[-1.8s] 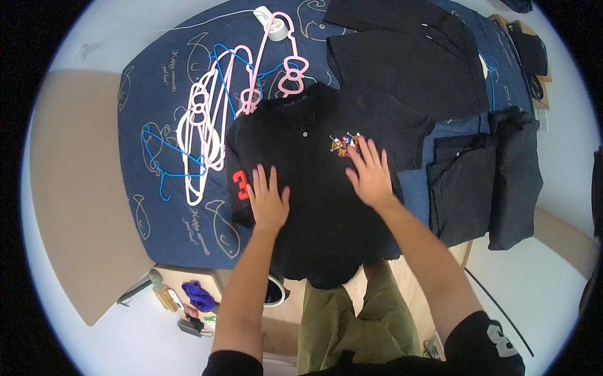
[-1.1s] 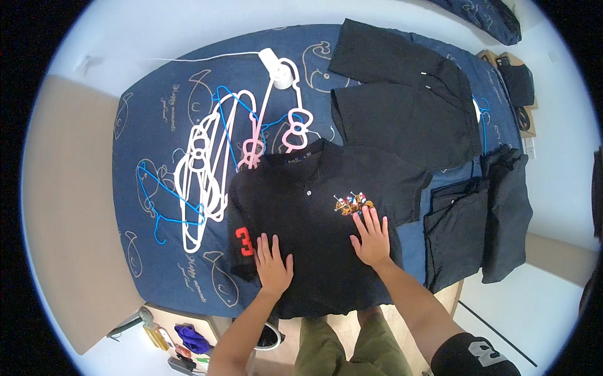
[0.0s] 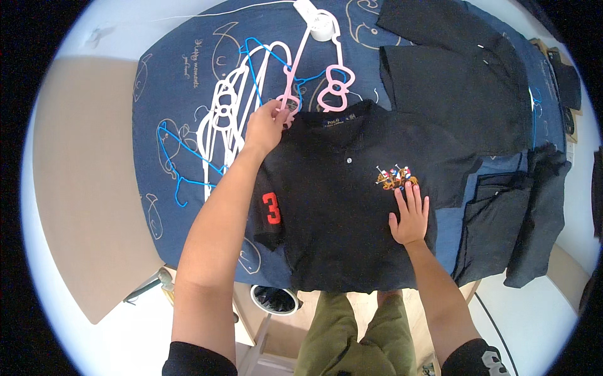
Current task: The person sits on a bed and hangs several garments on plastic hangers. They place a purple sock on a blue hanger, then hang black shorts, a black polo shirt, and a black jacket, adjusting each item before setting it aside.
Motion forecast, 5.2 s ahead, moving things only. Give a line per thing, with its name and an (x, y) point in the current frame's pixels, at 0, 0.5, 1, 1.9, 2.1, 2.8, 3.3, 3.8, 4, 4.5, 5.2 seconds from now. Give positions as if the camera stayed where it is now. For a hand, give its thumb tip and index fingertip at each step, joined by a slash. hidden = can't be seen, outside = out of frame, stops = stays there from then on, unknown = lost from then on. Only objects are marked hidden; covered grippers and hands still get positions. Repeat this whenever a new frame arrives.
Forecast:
black polo shirt: (349, 197) (349, 197) (349, 197) (349, 197) (349, 197) (349, 197) (348, 200) (351, 200) (349, 202) (355, 204) (361, 201)
thin blue hanger: (185, 163) (185, 163) (181, 164) (363, 253) (390, 246) (446, 141) (443, 157) (443, 157) (443, 157) (441, 157) (448, 158)
left hand: (288, 110)/(287, 111) (223, 159)/(206, 154) (211, 184)/(204, 183) (312, 292)/(326, 282) (326, 276)/(343, 269) (340, 151)/(343, 133) (343, 156)/(341, 149) (351, 159)/(345, 154) (351, 157)/(346, 154) (323, 149)/(308, 148) (314, 137)/(293, 130)
right hand: (393, 213)/(399, 189) (396, 212)/(401, 188) (398, 212)/(404, 187) (404, 249)/(417, 210) (414, 261)/(430, 211) (449, 189)/(484, 160) (353, 182)/(360, 166) (356, 160)/(355, 161) (361, 155)/(356, 157) (433, 176)/(455, 175) (474, 202)/(469, 189)

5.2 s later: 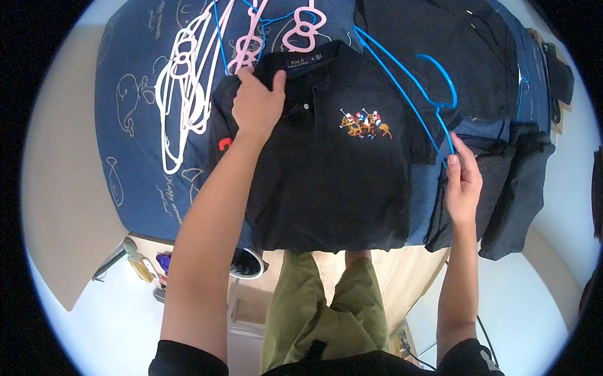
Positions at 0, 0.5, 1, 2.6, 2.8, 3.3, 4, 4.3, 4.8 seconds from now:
black polo shirt: (325, 152) (328, 159) (332, 210) hidden hidden hidden outside (355, 168) (344, 166)
thin blue hanger: (424, 105) (385, 116) (394, 145) hidden hidden hidden (398, 132) (326, 81) (326, 81)
left hand: (273, 80)/(250, 74) (264, 94)/(260, 91) (353, 143)/(348, 130) unknown
right hand: (453, 155)/(447, 141) (445, 154)/(437, 140) (460, 170)/(451, 158) unknown

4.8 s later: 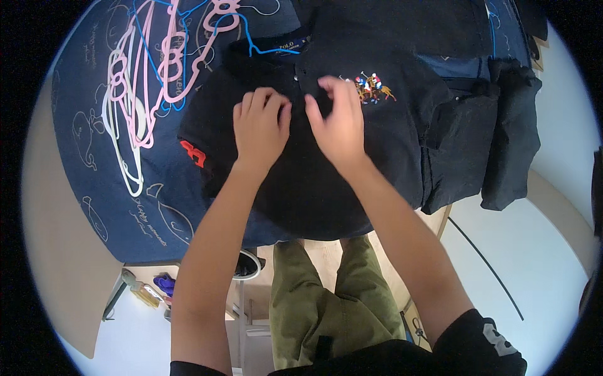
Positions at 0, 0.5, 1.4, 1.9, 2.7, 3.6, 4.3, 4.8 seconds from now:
black polo shirt: (306, 141) (306, 137) (306, 139) (305, 139) (310, 142) (311, 142) (315, 134) (350, 207)
thin blue hanger: (261, 53) (261, 53) (261, 53) (261, 53) (261, 53) (261, 53) (263, 55) (334, 129)
left hand: (286, 109)/(282, 102) (297, 84)/(291, 76) (300, 75)/(302, 78) (297, 78)/(294, 84) (304, 90)/(302, 86) (300, 98)/(296, 91) (250, 63)/(227, 57) (296, 155)/(287, 122)
right hand: (310, 100)/(323, 84) (314, 80)/(316, 74) (308, 84)/(310, 79) (308, 99)/(303, 86) (309, 87)/(307, 91) (311, 94)/(312, 99) (325, 112)/(340, 126) (441, 221)/(522, 122)

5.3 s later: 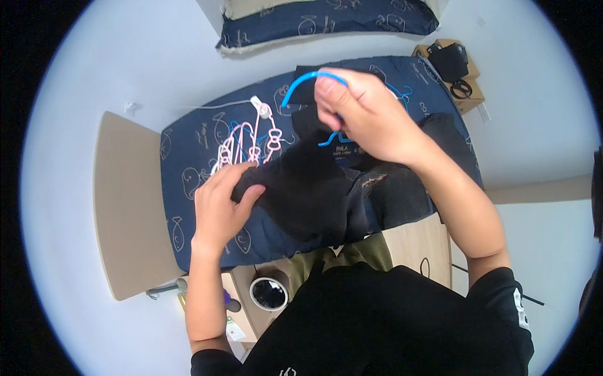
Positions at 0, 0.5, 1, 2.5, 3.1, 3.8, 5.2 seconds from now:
black polo shirt: (316, 188) (302, 161) (318, 134) (300, 115) (303, 95) (307, 101) (308, 134)
thin blue hanger: (334, 139) (415, 108) (284, 6) outside outside outside (283, 48)
left hand: (261, 182)/(254, 169) (165, 186)/(145, 180) (205, 45)/(201, 46) (186, 14)/outside (159, 94)/(154, 95) (180, 118)/(173, 119) (202, 117)/(195, 108)
right hand: (311, 84)/(330, 117) outside/(416, 33) outside unknown

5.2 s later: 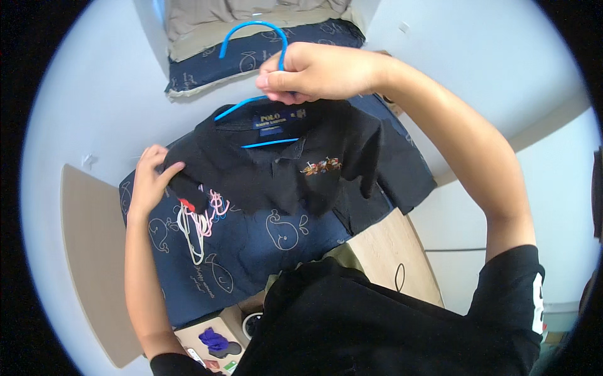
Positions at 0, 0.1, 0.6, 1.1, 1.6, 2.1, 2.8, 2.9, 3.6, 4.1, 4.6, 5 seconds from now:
black polo shirt: (273, 167) (273, 157) (257, 117) (288, 140) (293, 153) stops
thin blue hanger: (273, 108) (264, 96) (234, 37) (331, 95) (343, 96) (340, 106) stops
pink bow hanger: (217, 202) (217, 202) (217, 202) (217, 202) (217, 202) (217, 202) (219, 189) (215, 198) (258, 227) (264, 226) stops
thin blue hanger: hidden hidden hidden (214, 181) (214, 181) (214, 181) (214, 181) (214, 181) (214, 181) (214, 181) (212, 185) (218, 198)
left hand: (176, 165)/(167, 157) (167, 158)/(163, 155) (221, 271)/(223, 274) (294, 343)/(291, 346) (312, 348)/(307, 347) (284, 312)/(279, 313) (227, 219)/(208, 218) (225, 228)/(208, 231) (274, 257)/(257, 258) (270, 255)/(255, 253) (234, 218)/(225, 218) (225, 223)/(220, 225)
right hand: (256, 87)/(282, 102) (256, 79)/(257, 87) outside/(241, 11) (334, 88)/(332, 87) (348, 90)/(351, 88) (333, 138)/(336, 130) (324, 246)/(324, 239) (329, 236)/(331, 228) (346, 219)/(356, 203) stops

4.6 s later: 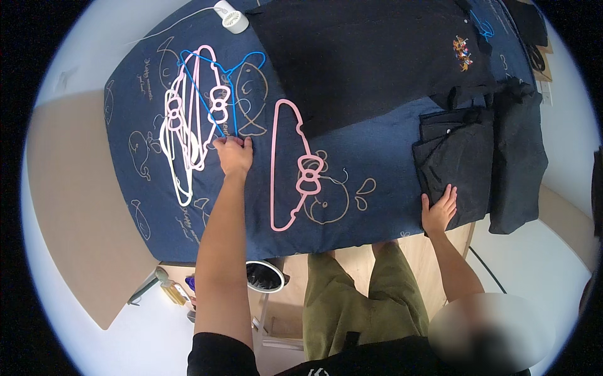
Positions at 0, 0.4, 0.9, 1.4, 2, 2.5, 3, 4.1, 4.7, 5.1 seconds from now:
thin blue hanger: (216, 86) (221, 109) (224, 113) stops
white plastic hanger: (179, 158) (179, 158) (178, 153) (161, 166) (180, 220) (217, 180) (213, 186) stops
black zip jacket: (454, 169) (454, 169) (454, 169) (454, 169) (454, 169) (451, 172) (503, 211) (348, 187) (351, 191) (351, 205)
left hand: (249, 141)/(235, 139) (232, 150)/(224, 150) (202, 182)/(176, 183) (177, 211)/(150, 209) (196, 258)/(178, 260) (255, 218)/(224, 211) (431, 220)/(420, 231) (278, 249)/(272, 246) (262, 183)/(253, 163) (270, 293)/(275, 285)
right hand: (425, 194)/(451, 184) (425, 195)/(452, 184) (430, 194)/(456, 184) (430, 192)/(456, 183) (436, 196)/(450, 186) (472, 197)/(466, 197) (564, 243)/(552, 237) (456, 192)/(456, 189) (426, 157)/(428, 145) (434, 271)/(432, 262)

